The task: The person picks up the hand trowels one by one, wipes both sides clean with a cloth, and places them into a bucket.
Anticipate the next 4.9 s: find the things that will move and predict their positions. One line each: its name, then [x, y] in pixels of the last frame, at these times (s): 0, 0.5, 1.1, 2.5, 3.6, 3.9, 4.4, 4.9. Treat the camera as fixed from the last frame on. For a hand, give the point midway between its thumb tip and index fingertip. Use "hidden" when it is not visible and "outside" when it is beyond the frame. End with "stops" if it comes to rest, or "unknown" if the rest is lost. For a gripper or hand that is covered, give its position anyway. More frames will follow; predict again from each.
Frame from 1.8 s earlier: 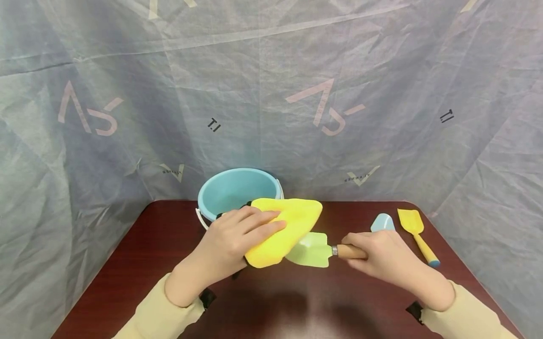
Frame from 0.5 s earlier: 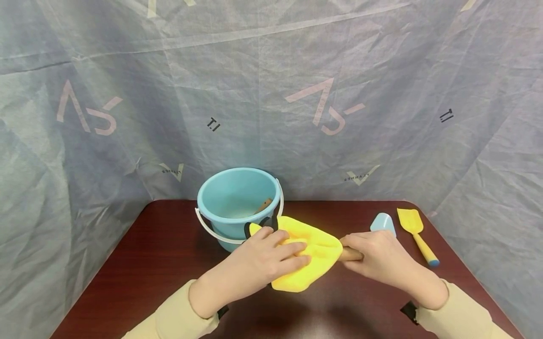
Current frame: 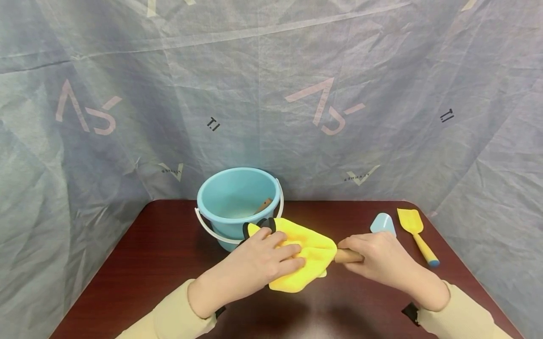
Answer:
yellow cloth with black trim: [294, 253] [284, 253] [271, 256] [235, 252] [279, 239] [290, 243] [300, 249] [302, 254]
green trowel with wooden handle: [326, 256] [326, 257] [333, 256] [341, 253] [331, 253] stops
left hand: [292, 261] [284, 260] [272, 262] [234, 257] [277, 243] [289, 247] [299, 254] [299, 259]
right hand: [343, 256] [350, 256] [361, 256] [370, 256] [358, 255] [354, 255] stops

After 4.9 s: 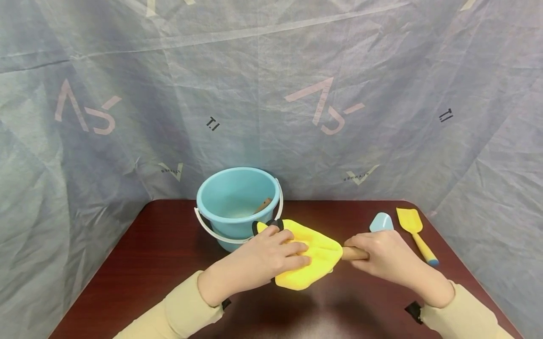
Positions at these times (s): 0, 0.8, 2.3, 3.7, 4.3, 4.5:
yellow cloth with black trim: [301, 253] [292, 253] [257, 257] [283, 241] [297, 240] [298, 243]
green trowel with wooden handle: [328, 254] [330, 255] [341, 253] [334, 254] [327, 253] [326, 252]
left hand: [299, 258] [288, 259] [253, 264] [283, 245] [299, 243] [301, 247]
right hand: [352, 254] [354, 256] [369, 256] [358, 256] [350, 255] [348, 255]

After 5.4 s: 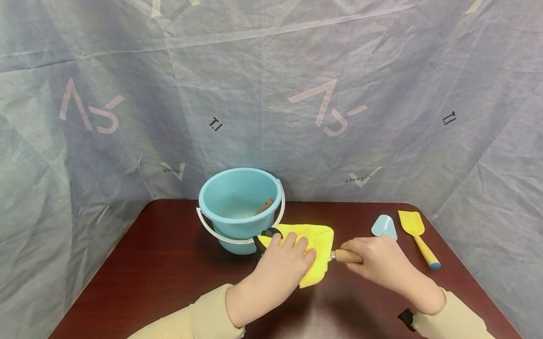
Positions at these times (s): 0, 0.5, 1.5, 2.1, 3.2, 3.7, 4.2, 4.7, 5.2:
yellow cloth with black trim: [301, 251] [295, 249] [276, 246] [261, 250] [277, 260] [296, 272] [303, 271] stops
green trowel with wooden handle: [325, 254] [326, 254] [337, 253] [346, 249] [342, 241] [335, 243] [330, 245] stops
left hand: [304, 260] [297, 256] [277, 252] [259, 257] [275, 258] [295, 266] [303, 259] [304, 264] [302, 264]
right hand: [346, 257] [347, 256] [361, 257] [373, 255] [370, 248] [360, 248] [352, 249] [351, 252] [356, 255]

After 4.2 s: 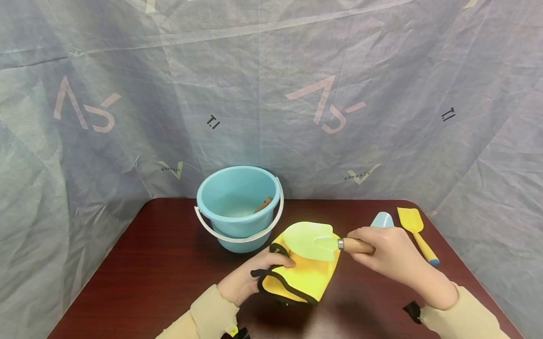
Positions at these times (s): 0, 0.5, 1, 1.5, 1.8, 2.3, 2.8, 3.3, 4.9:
yellow cloth with black trim: [302, 269] [301, 269] [299, 270] [289, 268] [281, 263] [271, 260] [258, 257] [245, 252] [290, 272]
green trowel with wooden handle: [328, 243] [326, 245] [327, 245] [329, 246] [332, 245] [335, 246] [337, 248] [339, 249] [329, 242]
left hand: [302, 257] [303, 262] [301, 262] [292, 262] [285, 261] [273, 256] [260, 254] [245, 252] [277, 272]
right hand: [351, 247] [350, 250] [355, 253] [359, 253] [364, 252] [368, 253] [369, 253] [371, 254] [360, 249]

